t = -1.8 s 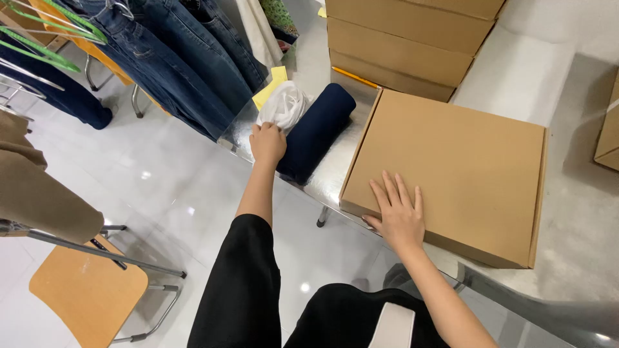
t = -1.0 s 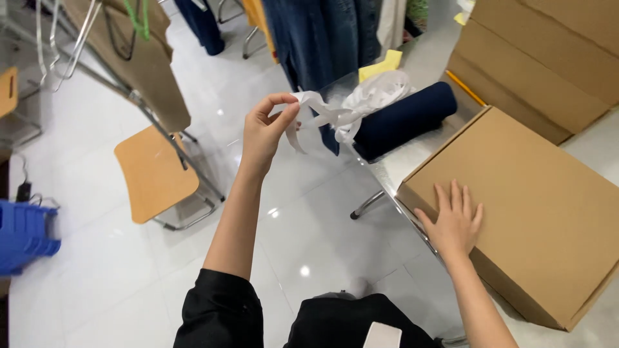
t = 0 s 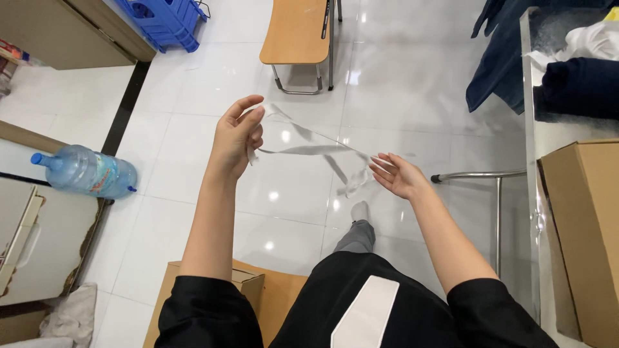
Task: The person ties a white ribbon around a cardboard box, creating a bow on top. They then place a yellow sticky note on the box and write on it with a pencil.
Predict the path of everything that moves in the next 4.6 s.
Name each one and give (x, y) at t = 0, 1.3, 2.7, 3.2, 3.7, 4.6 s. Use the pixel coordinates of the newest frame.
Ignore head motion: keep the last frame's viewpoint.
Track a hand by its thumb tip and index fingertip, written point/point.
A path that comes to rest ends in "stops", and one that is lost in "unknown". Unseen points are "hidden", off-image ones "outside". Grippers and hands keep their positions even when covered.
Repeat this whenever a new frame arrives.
long white ribbon: (319, 147) (408, 158) (259, 137) (374, 82) (369, 98) (369, 114)
left hand: (261, 110)/(260, 100) (345, 161)/(348, 155) (243, 37)/(232, 34) (265, 95)/(256, 89) (274, 67)/(266, 78) (311, 68)/(306, 74)
right hand: (390, 154)/(380, 155) (465, 114)/(469, 75) unknown

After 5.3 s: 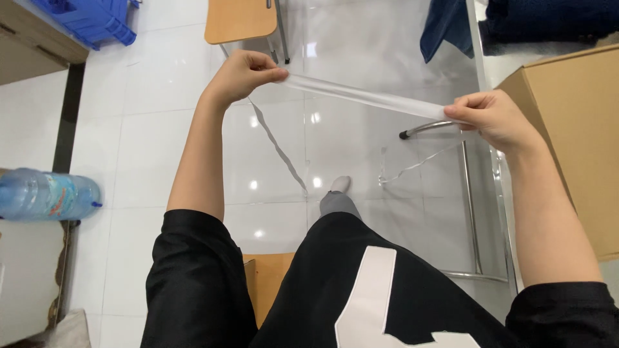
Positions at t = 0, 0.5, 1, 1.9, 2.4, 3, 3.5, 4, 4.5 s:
brown cardboard box: (582, 145) (582, 145) (582, 145) (582, 145) (582, 145) outside outside outside outside
long white ribbon: (366, 97) (502, 98) (588, 190) outside outside (603, 157) outside outside outside
left hand: (288, 71)/(276, 84) (452, 24)/(435, 25) (580, 61)/(569, 49) (597, 33)/(585, 36) (573, 52)/(570, 58) (553, 61)/(547, 67) (583, 50)/(574, 58) outside outside
right hand: (444, 111)/(453, 123) (565, 179)/(570, 198) (603, 331)/(591, 347) outside outside outside outside outside outside

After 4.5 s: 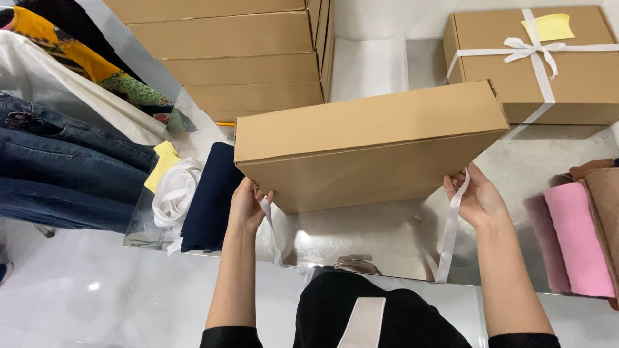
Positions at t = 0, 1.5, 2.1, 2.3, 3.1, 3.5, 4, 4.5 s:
long white ribbon: (452, 220) (370, 212) (364, 199) (363, 198) (360, 207) (353, 213) (351, 216) (349, 224)
left hand: (257, 173)/(257, 177) (337, 201)/(337, 197) (366, 202)/(363, 198) (367, 202)/(366, 200) (366, 210)/(363, 206) (353, 216)/(356, 204) (345, 212)/(359, 206) (342, 214)/(352, 212)
right hand: (467, 160)/(462, 168) (380, 189)/(376, 189) (366, 190)/(367, 194) (367, 189)/(368, 196) (356, 218)/(364, 207) (364, 227)/(363, 218) (359, 231)/(358, 225) (364, 241)/(361, 243)

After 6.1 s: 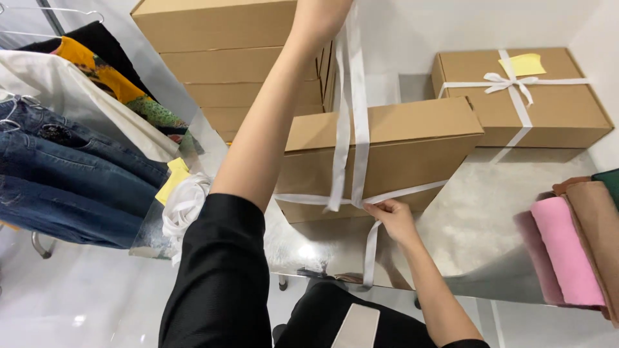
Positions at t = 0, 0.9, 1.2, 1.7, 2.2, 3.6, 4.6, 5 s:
brown cardboard box: (372, 159) (372, 159) (372, 159) (372, 159) (372, 159) (372, 151) (368, 162) (328, 255)
long white ribbon: (360, 174) (356, 183) (356, 190) (359, 196) (359, 191) (358, 187) (320, 210) (354, 176)
right hand: (367, 206)/(371, 207) (363, 204)/(366, 204) (365, 205)/(365, 205) (362, 206)/(364, 202) (366, 203)/(366, 208) (354, 204)/(353, 209) (365, 213)/(360, 217) (371, 141)/(367, 138)

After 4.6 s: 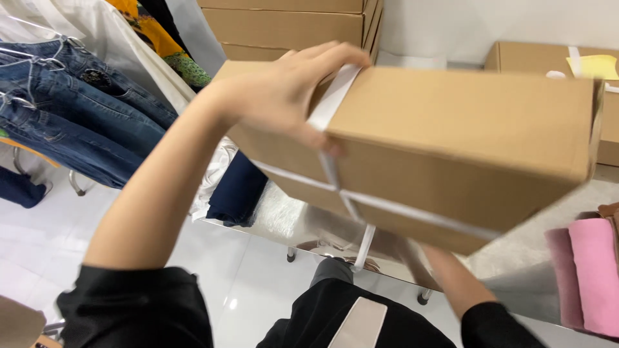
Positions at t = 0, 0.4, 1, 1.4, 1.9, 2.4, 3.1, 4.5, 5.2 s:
brown cardboard box: (401, 150) (343, 238) (383, 201) stops
long white ribbon: (340, 191) (382, 162) (385, 179) (379, 192) (374, 203) (379, 199) (382, 194) (381, 198) (375, 193)
left hand: (337, 157)/(366, 71) (304, 266)/(330, 192) (355, 238)/(378, 232) (366, 254)/(379, 243) (359, 253)/(367, 237) (365, 250)/(373, 232) (375, 235)/(364, 222) (373, 196)/(366, 193) (366, 240)/(367, 238)
right hand: (384, 201)/(378, 205) (404, 129)/(400, 125) (492, 41)/(475, 30) (430, 143)/(425, 140) (356, 301)/(344, 291) outside (390, 272)/(385, 262) (400, 180)/(397, 187) (371, 238)/(377, 233)

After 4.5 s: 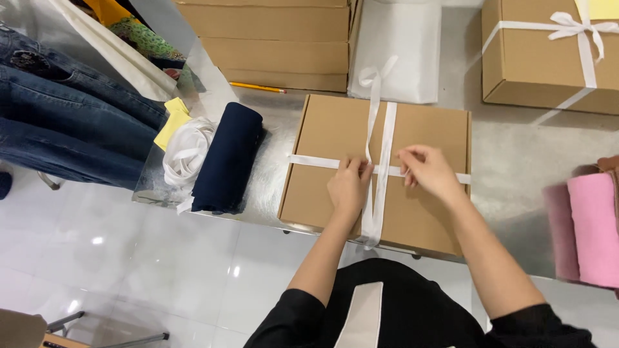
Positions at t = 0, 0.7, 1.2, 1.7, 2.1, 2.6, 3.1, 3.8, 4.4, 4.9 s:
long white ribbon: (380, 169) (374, 166) (377, 190) (358, 192) (365, 155) (367, 145) (366, 149) (369, 162) (369, 170) (372, 179)
left hand: (372, 168)/(364, 165) (368, 217)/(369, 215) (381, 248)/(382, 237) (333, 166)/(335, 158) (327, 94)/(325, 80) (335, 105)/(318, 88) (350, 144)/(338, 128) (372, 189)/(370, 187) (356, 265)/(356, 259) (361, 251)/(350, 224)
right hand: (400, 149)/(397, 156) (372, 213)/(378, 207) (369, 301)/(366, 295) (393, 303)/(393, 304) (411, 182)/(410, 177) (402, 110)/(399, 108) (394, 124)/(395, 126) (386, 186)/(378, 166) (369, 298)/(373, 300) outside

